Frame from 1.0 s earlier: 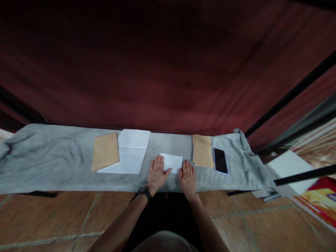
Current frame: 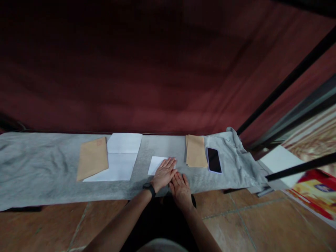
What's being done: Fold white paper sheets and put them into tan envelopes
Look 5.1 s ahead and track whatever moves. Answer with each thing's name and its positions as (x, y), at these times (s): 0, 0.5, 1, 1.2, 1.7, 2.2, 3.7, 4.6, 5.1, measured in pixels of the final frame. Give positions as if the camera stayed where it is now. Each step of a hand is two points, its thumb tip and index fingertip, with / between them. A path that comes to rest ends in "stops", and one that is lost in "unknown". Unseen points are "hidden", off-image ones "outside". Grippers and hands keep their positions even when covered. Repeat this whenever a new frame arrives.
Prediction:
left hand: (175, 170)/(177, 162) (160, 169)/(157, 159) (158, 172)/(157, 163) (157, 177)/(160, 169) (153, 172)/(158, 171) (151, 167)/(149, 160) (168, 171)/(169, 162) (156, 171)/(154, 161) (160, 164)/(163, 161)
right hand: (172, 184)/(171, 176) (171, 184)/(171, 174) (171, 178)/(171, 169) (171, 178)/(171, 170) (173, 176)/(170, 170) (175, 163)/(173, 164) (174, 174)/(174, 165) (171, 182)/(171, 171) (172, 183)/(172, 172)

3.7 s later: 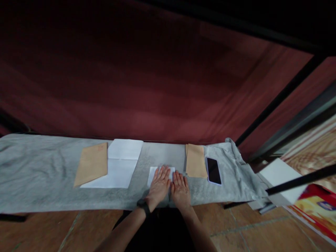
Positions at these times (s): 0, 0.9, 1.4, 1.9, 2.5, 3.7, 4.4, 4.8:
left hand: (168, 180)/(169, 171) (156, 180)/(154, 169) (160, 172)/(163, 169) (159, 182)/(163, 181) (154, 191)/(161, 185) (162, 182)/(160, 171) (170, 182)/(172, 172) (160, 198)/(166, 185)
right hand: (174, 184)/(173, 174) (171, 191)/(171, 180) (172, 193)/(172, 181) (182, 186)/(185, 175) (160, 184)/(159, 177) (171, 193)/(169, 182) (172, 194)/(169, 185) (172, 195)/(169, 186)

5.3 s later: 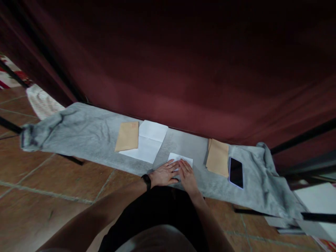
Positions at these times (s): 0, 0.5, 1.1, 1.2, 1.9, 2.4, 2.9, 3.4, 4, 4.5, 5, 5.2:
left hand: (177, 183)/(182, 173) (172, 180)/(176, 166) (169, 176)/(172, 162) (169, 176)/(172, 163) (175, 174)/(178, 163) (171, 173)/(172, 160) (190, 176)/(191, 165) (181, 167)/(180, 155) (175, 165)/(173, 155) (175, 166)/(173, 155) (172, 159)/(169, 153) (171, 160)/(168, 154)
right hand: (180, 171)/(179, 162) (181, 167)/(182, 158) (191, 170)/(193, 162) (191, 170)/(194, 162) (179, 172)/(182, 163) (185, 177)/(190, 166) (188, 178)/(188, 167) (186, 176)/(189, 167) (180, 165)/(182, 158) (186, 167)/(190, 159) (188, 169)/(192, 161) (189, 169)/(192, 161)

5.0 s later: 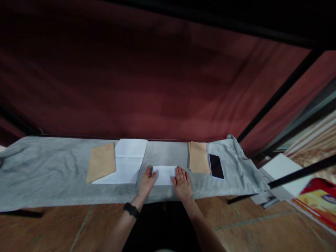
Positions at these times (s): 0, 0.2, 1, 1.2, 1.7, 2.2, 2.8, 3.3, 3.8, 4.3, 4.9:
left hand: (155, 173)/(152, 167) (155, 174)/(151, 169) (159, 178)/(155, 167) (156, 177)/(156, 164) (158, 178)/(160, 170) (165, 182)/(161, 170) (163, 184)/(161, 172) (169, 179)/(168, 169) (168, 182)/(171, 171) (168, 182)/(168, 170) (160, 179)/(158, 167)
right hand: (174, 178)/(176, 169) (174, 178)/(176, 169) (180, 175)/(178, 169) (181, 178)/(181, 169) (171, 179)/(170, 170) (172, 181)/(174, 171) (173, 171)/(172, 165) (174, 172)/(172, 166) (168, 178)/(169, 169) (171, 182)/(172, 171) (175, 184)/(177, 173)

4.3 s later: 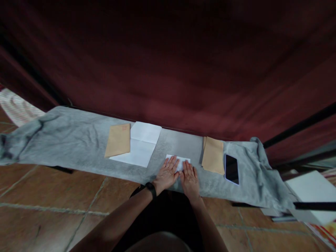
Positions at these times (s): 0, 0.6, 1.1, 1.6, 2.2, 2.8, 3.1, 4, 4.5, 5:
left hand: (178, 173)/(179, 161) (170, 168)/(170, 156) (174, 181)/(173, 167) (170, 181)/(174, 169) (179, 179)/(178, 167) (178, 168)/(177, 157) (176, 168)/(176, 158) (177, 170)/(172, 158) (179, 175)/(174, 160) unknown
right hand: (181, 174)/(184, 163) (185, 176)/(188, 166) (185, 176)/(189, 165) (175, 181)/(177, 170) (187, 184)/(188, 173) (185, 182)/(188, 173) (181, 167)/(182, 160) (182, 168)/(186, 160) (186, 170)/(188, 161) (191, 177)/(193, 166)

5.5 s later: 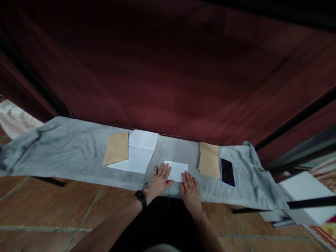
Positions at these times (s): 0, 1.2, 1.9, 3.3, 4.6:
left hand: (172, 181)/(171, 170) (168, 166)/(166, 162) (164, 174)/(167, 165) (179, 178)/(175, 165) (169, 175)/(168, 164)
right hand: (182, 185)/(183, 175) (190, 167)/(188, 170) (184, 171)/(183, 163) (185, 184)/(187, 173) (179, 174)/(180, 165)

